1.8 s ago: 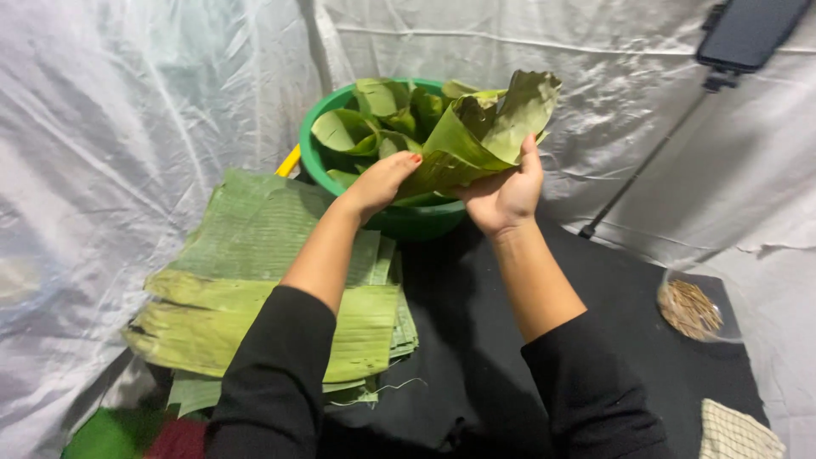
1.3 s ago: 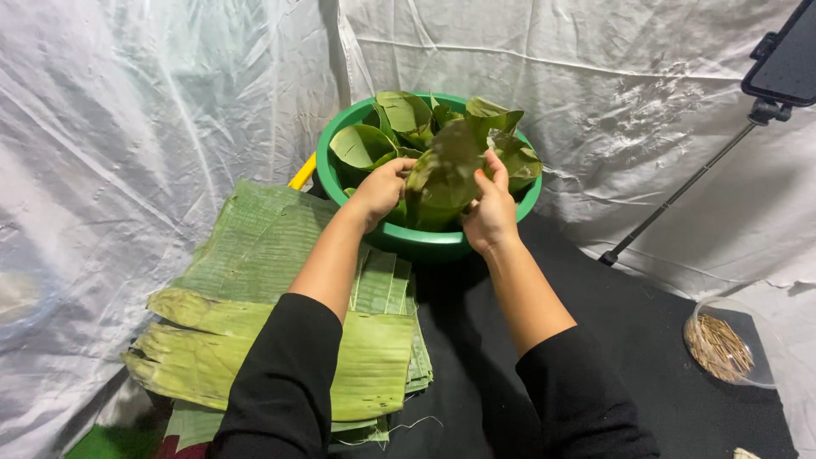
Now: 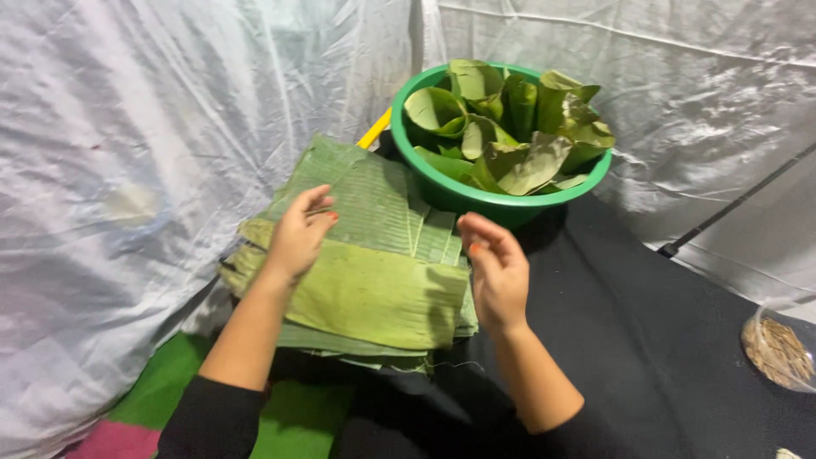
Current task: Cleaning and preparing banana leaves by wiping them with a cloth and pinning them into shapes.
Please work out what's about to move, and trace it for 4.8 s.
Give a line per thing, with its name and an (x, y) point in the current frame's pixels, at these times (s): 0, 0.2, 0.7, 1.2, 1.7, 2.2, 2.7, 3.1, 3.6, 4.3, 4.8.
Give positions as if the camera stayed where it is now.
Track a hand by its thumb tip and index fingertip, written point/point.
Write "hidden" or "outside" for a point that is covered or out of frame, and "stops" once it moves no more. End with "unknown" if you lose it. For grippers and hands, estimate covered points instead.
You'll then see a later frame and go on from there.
yellow-green split banana leaf strip: (351, 291) (341, 298) (348, 306) (384, 326) (565, 368) (623, 390) (638, 401) stops
white checkered cloth: (791, 454) (791, 454) (791, 454) (791, 454) (791, 454) (791, 454) outside outside (678, 402) (637, 372) (747, 417)
left hand: (334, 220)/(325, 188) (250, 257)/(232, 233) (245, 280)/(228, 280) (274, 303)/(269, 293) (459, 339)/(450, 312) (524, 348)/(504, 300) (553, 334)/(543, 302) (540, 351)/(547, 324) (542, 351)/(550, 330) stops
right hand: (470, 247)/(476, 218) (434, 308)/(435, 284) (440, 329)/(453, 311) (486, 363)/(495, 330) (663, 434)/(673, 418) outside/(733, 454) outside outside (633, 407)/(644, 372) (598, 376)/(604, 347) (707, 415)/(715, 390)

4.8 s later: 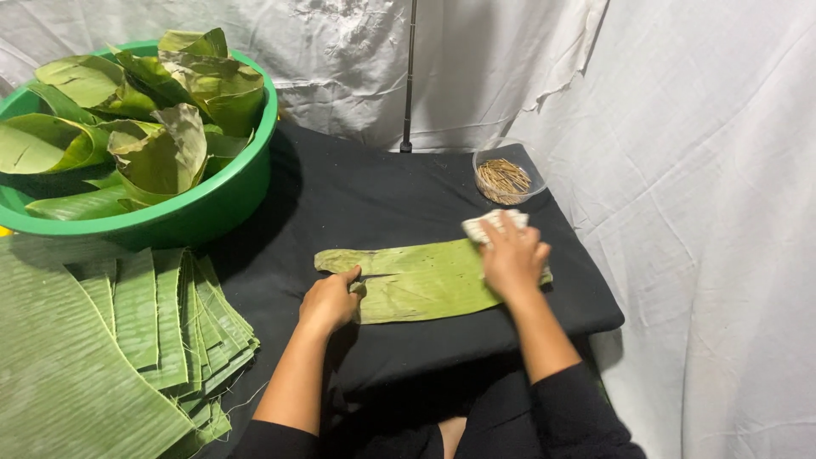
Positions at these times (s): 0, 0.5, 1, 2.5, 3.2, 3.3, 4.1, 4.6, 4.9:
white checkered cloth: (498, 233) (502, 266) (423, 263) (454, 271) (435, 284) (439, 288) (451, 278) (353, 277) (424, 261)
left hand: (353, 296)/(355, 269) (356, 298)/(357, 270) (353, 298)/(356, 269) (485, 303)/(478, 276) (460, 309)/(451, 287) (473, 317)/(463, 288) (481, 301)/(468, 279) (383, 296)/(366, 278) (450, 277)/(436, 266)
right hand: (486, 247)/(482, 226) (491, 278)/(486, 256) (411, 285)/(400, 263) (518, 271)/(521, 255) stops

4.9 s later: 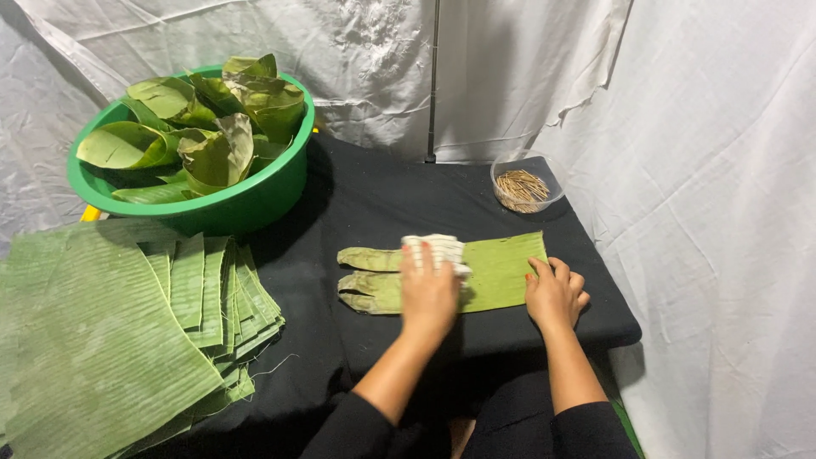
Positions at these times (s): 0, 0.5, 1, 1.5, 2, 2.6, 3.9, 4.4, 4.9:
yellow-green split banana leaf strip: (446, 275) (446, 275) (446, 275) (446, 275) (446, 275) (446, 275) (451, 281) (456, 282) (468, 293)
white checkered cloth: (435, 259) (374, 258) (444, 282) (371, 280) (415, 279) (323, 247) (279, 287) stops
left hand: (460, 276)/(448, 266) (409, 272)/(388, 252) (469, 309)/(464, 285) (391, 299)/(389, 281) (443, 301)/(434, 277) (337, 269)/(342, 242) (360, 304)/(360, 296) (356, 296)/(361, 287) (356, 285)/(360, 272)
right hand: (528, 277)/(532, 263) (531, 278)/(533, 265) (530, 277)/(532, 263) (533, 278)/(534, 265) (536, 278)/(536, 262) (533, 277)/(537, 260) (554, 299)/(548, 291) (572, 287)/(565, 286) (590, 266)/(587, 259)

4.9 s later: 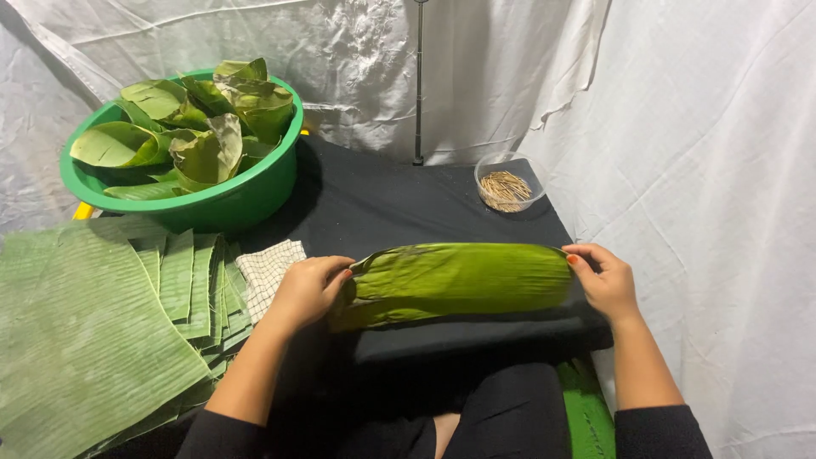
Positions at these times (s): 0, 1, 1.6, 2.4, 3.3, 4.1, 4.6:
white checkered cloth: (270, 274) (273, 270) (403, 247) (373, 280) (411, 273) (437, 266) (368, 277)
left hand: (347, 276)/(351, 264) (298, 297)/(287, 267) (404, 275)/(409, 248) (410, 285)/(397, 264) (451, 281)/(435, 257) (466, 270)/(456, 253) (403, 274)/(388, 255)
right hand: (569, 256)/(566, 250) (536, 280)/(538, 270) (541, 278)/(537, 262) stops

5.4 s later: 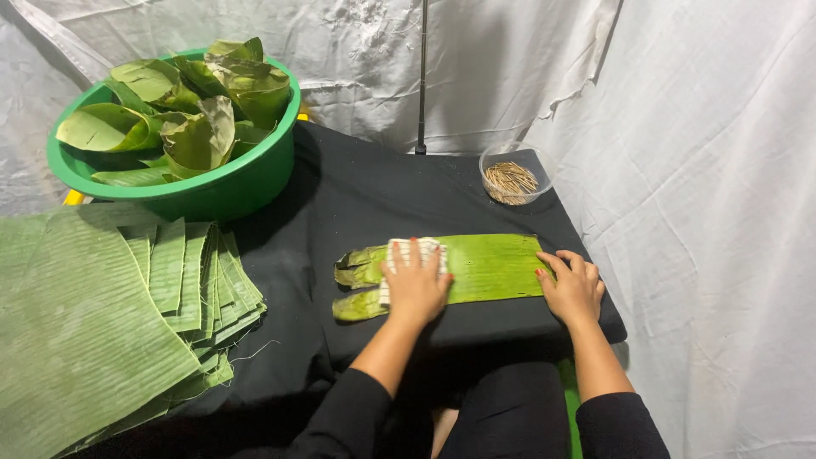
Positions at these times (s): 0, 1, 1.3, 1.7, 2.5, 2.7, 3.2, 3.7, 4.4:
white checkered cloth: (414, 268) (397, 268) (355, 276) (421, 282) (526, 260) (546, 258) (469, 251) (484, 243) (557, 258)
left hand: (451, 275)/(438, 252) (432, 273)/(422, 254) (383, 270)/(376, 259) (415, 270)/(405, 240) (386, 293)/(366, 264) stops
right hand: (544, 274)/(539, 256) (543, 274)/(539, 257) (542, 273)/(539, 257) (544, 273)/(541, 259) (502, 265)/(494, 248) (527, 253)/(517, 244) (452, 259)/(446, 241) (471, 248)/(461, 234) (540, 253)/(537, 241)

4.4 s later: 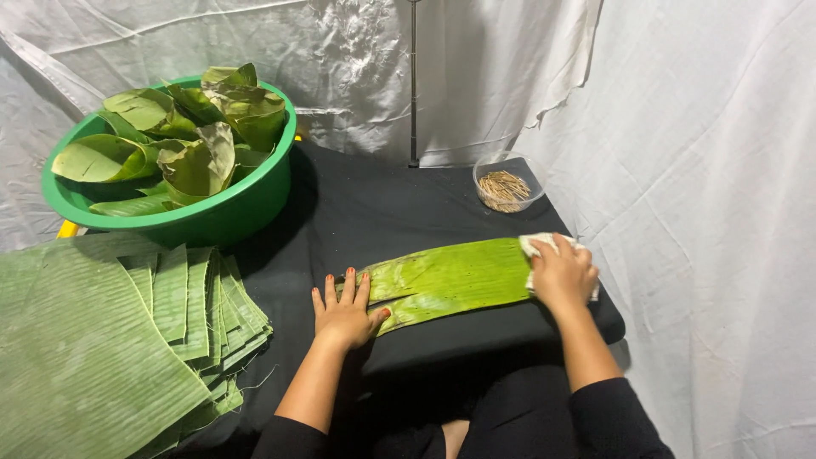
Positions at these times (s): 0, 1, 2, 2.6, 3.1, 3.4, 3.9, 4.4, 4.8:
yellow-green split banana leaf strip: (441, 280) (441, 280) (443, 278) (451, 277) (457, 278) (459, 273) (461, 271) (452, 271) (444, 268)
white checkered cloth: (556, 261) (581, 261) (583, 277) stops
left hand: (387, 308)/(363, 278) (388, 312)/(376, 278) (359, 323)/(363, 288) (348, 306)/(356, 295) (349, 306)/(352, 303) (350, 309)/(357, 299) (345, 300)/(351, 297) (336, 295)/(340, 302) (342, 273)/(340, 268)
right hand: (537, 256)/(534, 244) (567, 259)/(564, 241) (548, 294)/(540, 281) (562, 272)/(554, 266) (568, 258)/(569, 253) (571, 250)/(572, 246) (573, 245)/(576, 242) (549, 232)/(553, 224) (535, 238)/(538, 229)

